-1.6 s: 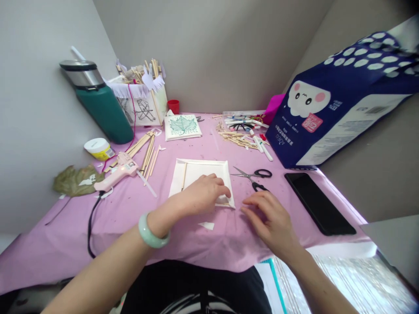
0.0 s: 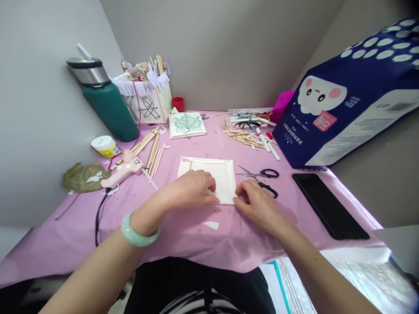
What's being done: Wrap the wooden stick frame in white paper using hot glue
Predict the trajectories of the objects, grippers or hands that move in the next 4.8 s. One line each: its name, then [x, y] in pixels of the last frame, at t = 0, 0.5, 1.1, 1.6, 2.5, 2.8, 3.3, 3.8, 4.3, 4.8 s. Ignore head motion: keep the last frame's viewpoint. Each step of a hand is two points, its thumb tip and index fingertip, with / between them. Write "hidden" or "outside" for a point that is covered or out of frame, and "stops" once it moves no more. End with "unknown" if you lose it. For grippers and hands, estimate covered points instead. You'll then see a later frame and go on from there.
black-handled scissors: [255, 175] [255, 175] [255, 175] [255, 175] [255, 175] [255, 175] [255, 175] [256, 176] [264, 188] [273, 214]
left hand: [217, 199]/[213, 194] [205, 192]/[205, 196] [199, 182]/[198, 184] [195, 215]/[206, 202] [200, 207]/[206, 198] [211, 209]/[216, 205] [218, 206]/[223, 197] [231, 200]/[237, 199] [237, 201]/[238, 203] [234, 199]/[236, 202]
right hand: [239, 197]/[240, 197] [237, 197]/[239, 197] [221, 205]/[212, 204] [219, 205]/[211, 204] [242, 200]/[233, 193] [221, 210]/[211, 200] [262, 192]/[257, 188] [261, 182]/[255, 175] [278, 197]/[271, 191] [288, 225]/[277, 210]

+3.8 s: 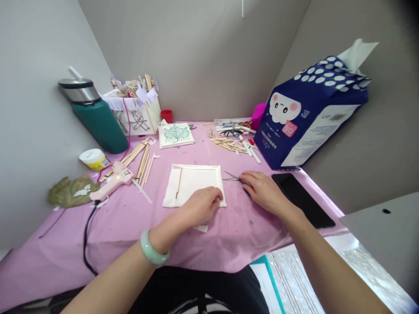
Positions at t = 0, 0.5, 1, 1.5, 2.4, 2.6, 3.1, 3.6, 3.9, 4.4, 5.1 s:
black-handled scissors: [240, 179] [248, 189] [255, 212] [248, 216] [241, 211] [239, 210] [240, 211] [239, 211] [240, 210] [235, 209] [248, 188]
left hand: [218, 202]/[224, 201] [223, 203]/[225, 205] [220, 201]/[223, 204] [217, 199]/[223, 201] [216, 197]/[219, 201] [216, 196]/[219, 201] [215, 197]/[219, 199] [214, 196]/[218, 198] [214, 197]/[218, 198] [213, 194]/[218, 195] [219, 214]/[227, 210]
right hand: [244, 184]/[239, 178] [260, 196]/[254, 191] [268, 221]/[258, 208] [260, 229]/[253, 215] [254, 220]/[246, 213] [251, 217]/[243, 213] [251, 218]/[242, 214] [250, 220]/[244, 216] [250, 217]/[246, 217] [247, 216]/[240, 214] [252, 195]/[251, 192]

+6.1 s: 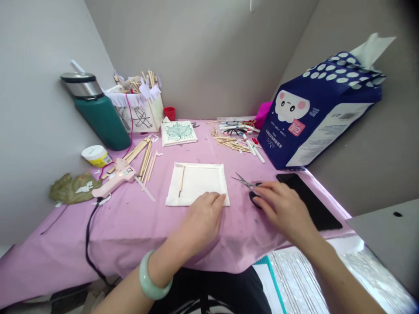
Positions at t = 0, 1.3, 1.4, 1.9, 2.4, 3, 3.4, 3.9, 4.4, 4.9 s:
white paper-covered stick frame: [198, 183] [196, 183] [196, 182] [196, 183] [198, 183] [198, 184] [199, 184] [187, 189] [192, 187] [192, 187]
left hand: [218, 209]/[225, 201] [198, 221]/[202, 201] [201, 222]/[203, 201] [201, 222]/[195, 195] [200, 186]/[196, 169] [196, 167]/[198, 160] [210, 160]/[212, 159] [218, 151]/[228, 149] [226, 154]/[225, 157] [225, 157]/[229, 160]
right hand: [255, 199]/[250, 194] [213, 233]/[212, 202] [210, 236]/[209, 204] [212, 227]/[212, 196] [203, 186]/[207, 170] [225, 166]/[227, 167] [223, 161]/[223, 161] [224, 157]/[222, 156] [232, 161]/[230, 159] [237, 158]/[235, 162]

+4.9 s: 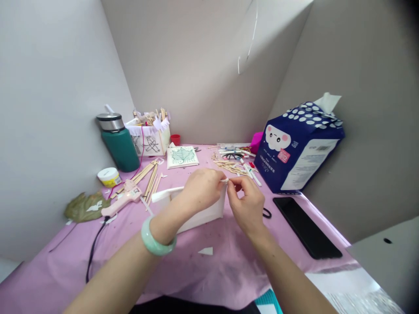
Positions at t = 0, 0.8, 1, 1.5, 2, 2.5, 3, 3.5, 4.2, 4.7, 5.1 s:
white paper-covered stick frame: [192, 208] [191, 205] [189, 205] [188, 205] [188, 200] [191, 202] [200, 206] [207, 208] [202, 211] stops
black-handled scissors: [264, 212] [264, 212] [264, 212] [264, 212] [264, 212] [264, 212] [264, 212] [244, 208] [255, 209] stops
left hand: [221, 181]/[225, 184] [226, 175]/[221, 180] [223, 177]/[227, 181] [219, 181]/[214, 188] [215, 168]/[206, 178] [194, 159]/[192, 167] [187, 187]/[186, 193] [185, 191]/[192, 185] [183, 218]/[185, 220] [182, 216]/[182, 220] [182, 202]/[185, 199]
right hand: [231, 183]/[230, 186] [228, 197]/[223, 190] [223, 207]/[223, 202] [223, 214]/[222, 217] [222, 216]/[219, 209] [233, 193]/[231, 199] [234, 201]/[235, 211] [246, 209]/[247, 206] [221, 199]/[224, 195] [228, 196]/[228, 196] [207, 200]/[209, 188]

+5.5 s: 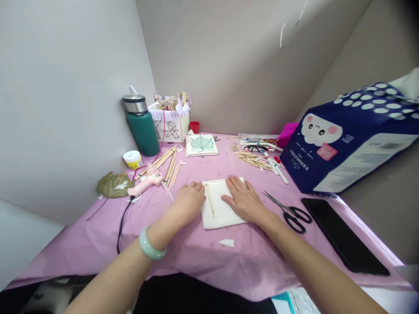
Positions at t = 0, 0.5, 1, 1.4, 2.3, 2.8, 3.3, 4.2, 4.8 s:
small white paper scrap: [228, 242] [228, 242] [228, 242] [220, 230] [219, 218] [221, 214] [212, 212] [213, 222] [213, 230]
left hand: [203, 194]/[205, 191] [207, 217]/[211, 203] [210, 230]/[209, 241] [218, 224]/[217, 231] [220, 221]/[223, 212] [218, 219]/[222, 211] [211, 212]/[213, 212] [212, 218]/[212, 219] [217, 232]/[220, 236]
right hand: [224, 195]/[227, 180] [235, 207]/[236, 190] [236, 246]/[233, 243] [226, 228]/[224, 231] [225, 216]/[221, 217] [225, 219]/[222, 215] [226, 217]/[217, 217] [224, 222]/[214, 220] [224, 225]/[222, 233]

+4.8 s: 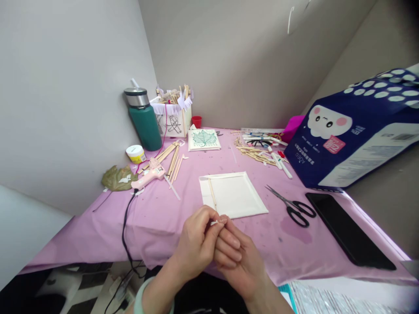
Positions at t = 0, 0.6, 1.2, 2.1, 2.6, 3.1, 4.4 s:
small white paper scrap: [215, 222] [213, 218] [203, 215] [208, 212] [214, 220] hidden hidden
left hand: [219, 223]/[222, 228] [218, 218]/[224, 216] [218, 212]/[216, 213] [215, 212]/[215, 217] [223, 218]/[222, 221] [218, 217]/[218, 222] [212, 214]/[211, 219]
right hand: [225, 217]/[224, 225] [228, 214]/[221, 220] [226, 228]/[215, 216] [233, 220]/[228, 214] [232, 217]/[227, 221] [232, 218]/[221, 220] [233, 221]/[221, 218]

